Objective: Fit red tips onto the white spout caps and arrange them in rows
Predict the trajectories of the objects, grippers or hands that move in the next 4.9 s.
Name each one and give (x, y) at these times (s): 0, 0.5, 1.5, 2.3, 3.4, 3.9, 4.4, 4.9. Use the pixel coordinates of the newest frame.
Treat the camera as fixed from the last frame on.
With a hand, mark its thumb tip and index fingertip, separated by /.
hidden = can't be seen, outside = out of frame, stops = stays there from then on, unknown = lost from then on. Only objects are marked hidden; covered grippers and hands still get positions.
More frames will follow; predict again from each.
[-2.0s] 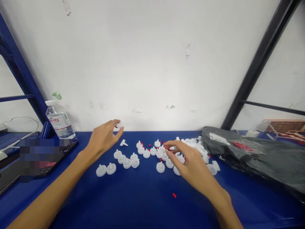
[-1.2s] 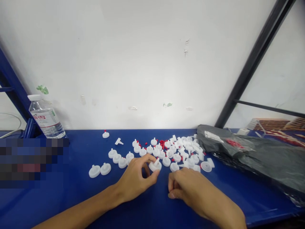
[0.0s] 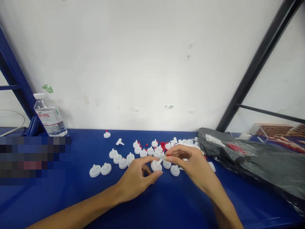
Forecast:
white spout cap: (156, 165) (157, 168) (158, 171) (124, 125) (115, 136) stops
white spout cap: (131, 156) (131, 156) (131, 156) (131, 156) (131, 156) (131, 156) (131, 156) (134, 148)
small red tip: (164, 157) (159, 162) hidden (126, 120) (115, 132) stops
left hand: (162, 172)/(160, 161) (164, 174)/(165, 163) (165, 179)/(166, 169) (129, 128)/(127, 124) (115, 138)/(112, 133) (114, 135)/(112, 134) (132, 148)/(131, 151) (135, 143)/(132, 146)
right hand: (166, 155)/(166, 156) (160, 162)/(158, 162) (161, 164)/(159, 168) (172, 146)/(170, 140) (172, 146)/(169, 143) (170, 147)/(168, 146) (170, 149)/(168, 153) (171, 149)/(169, 153)

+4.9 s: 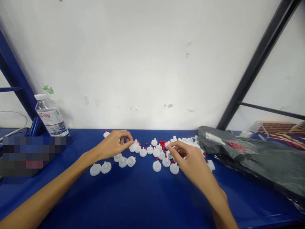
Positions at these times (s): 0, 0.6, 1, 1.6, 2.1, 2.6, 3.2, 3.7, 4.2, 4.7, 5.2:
white spout cap: (133, 146) (151, 179) (154, 184) (157, 174) (156, 175) (154, 171) (154, 176) (145, 151) (117, 131) (119, 136) (119, 137)
small red tip: hidden hidden hidden hidden (157, 165) hidden hidden (148, 146) (120, 127) (119, 133) (119, 133)
left hand: (134, 141)/(131, 145) (159, 183)/(159, 181) (157, 197)/(166, 185) (163, 185)/(163, 171) (165, 188)/(164, 179) (164, 183)/(161, 169) (163, 187)/(161, 178) (151, 155)/(148, 145) (120, 132)/(119, 129) (121, 137)/(119, 134) (119, 139)/(120, 139)
right hand: (169, 147)/(168, 151) (178, 160)/(173, 160) (178, 161)/(175, 163) (166, 154)/(165, 158) (160, 164)/(157, 170) (156, 164)/(157, 170) (153, 168)/(159, 175) (170, 144)/(165, 153) (170, 142)/(166, 154) (169, 144)/(165, 156) (168, 145)/(167, 159)

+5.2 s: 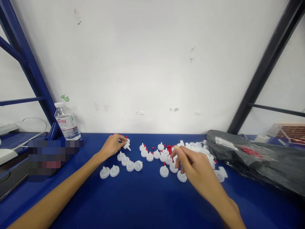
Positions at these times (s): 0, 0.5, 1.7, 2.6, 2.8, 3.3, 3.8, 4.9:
white spout cap: (127, 146) (129, 144) (150, 162) (152, 158) (150, 156) (154, 161) stops
left hand: (126, 143)/(128, 143) (133, 143)/(132, 143) (154, 157)/(159, 152) (154, 158)/(158, 154) (153, 152)/(158, 151) (161, 169)/(162, 156) (163, 171)/(164, 155) (161, 170)/(161, 155)
right hand: (175, 149)/(174, 164) (174, 150)/(179, 167) (173, 166)/(166, 164) (170, 158)/(168, 159) (168, 157)/(165, 157) (165, 159)/(162, 159) (165, 160)/(162, 160) (163, 162)/(161, 161)

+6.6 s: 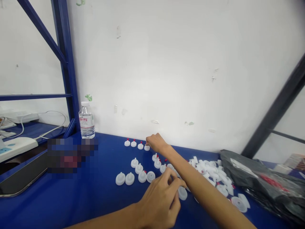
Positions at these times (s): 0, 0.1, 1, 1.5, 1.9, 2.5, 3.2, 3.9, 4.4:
white spout cap: (155, 158) (155, 158) (155, 157) (156, 155) (171, 166) (176, 182) (176, 180) (179, 183) (180, 184)
left hand: (175, 196)/(188, 188) (175, 197)/(188, 189) (174, 199)/(185, 197) (174, 196)/(184, 195) (171, 174)/(166, 154) (181, 186)/(181, 178) (180, 186)/(183, 176) (182, 188)/(186, 175) (183, 189)/(188, 178)
right hand: (147, 146)/(147, 140) (147, 146)/(147, 141) (157, 158)/(157, 154) (158, 153)/(157, 153) (173, 161)/(174, 164) (183, 180)/(181, 176) (192, 176)/(190, 176) (186, 181)/(185, 182) (186, 180)/(184, 181)

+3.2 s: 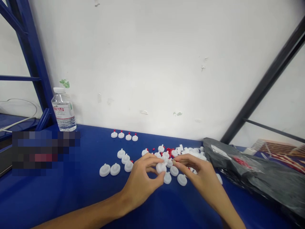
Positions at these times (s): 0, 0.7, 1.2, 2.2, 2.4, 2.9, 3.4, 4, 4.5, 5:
white spout cap: (161, 167) (163, 170) (164, 172) (145, 137) (142, 139) stops
white spout cap: (167, 178) (167, 178) (167, 178) (167, 178) (167, 178) (167, 178) (167, 178) (167, 178) (166, 177) (166, 172)
left hand: (164, 173)/(168, 163) (166, 175)/(170, 163) (166, 175)/(171, 165) (170, 205)/(172, 204) (168, 200)/(170, 199) (166, 195)/(168, 195) (162, 183)/(166, 184) (160, 187)/(172, 182) (143, 152)/(147, 154) (131, 157)/(133, 159)
right hand: (175, 163)/(174, 163) (170, 168)/(169, 169) (169, 167)/(168, 168) (146, 135)/(148, 133) (141, 136)/(142, 133) (142, 133)/(144, 128) (193, 162)/(191, 160) (181, 163)/(179, 166) (169, 175)/(168, 174) (172, 171)/(171, 174)

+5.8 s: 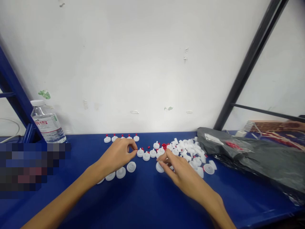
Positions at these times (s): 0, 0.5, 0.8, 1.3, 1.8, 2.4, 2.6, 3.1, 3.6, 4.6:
white spout cap: (160, 167) (163, 165) (163, 166) (159, 165) (161, 158) (159, 160) (158, 161) (157, 160) (115, 138) hidden
small red tip: hidden hidden (157, 161) (156, 157) (154, 152) (153, 153) (152, 155) (151, 154) (114, 132) hidden
left hand: (135, 150)/(137, 153) (157, 159)/(159, 159) (158, 161)/(160, 161) (156, 157)/(158, 155) (154, 152)/(155, 148) (158, 159)/(156, 152) (157, 158)/(155, 153) (156, 157)/(154, 152) (115, 134)/(116, 132) (120, 140)/(118, 142)
right hand: (163, 163)/(162, 165) (156, 167)/(156, 152) (155, 171)/(156, 152) (154, 175)/(155, 152) (158, 166)/(159, 155) (156, 167)/(159, 159) (155, 167)/(159, 161) (154, 168)/(157, 159) (164, 155)/(161, 151) (163, 159)/(158, 159)

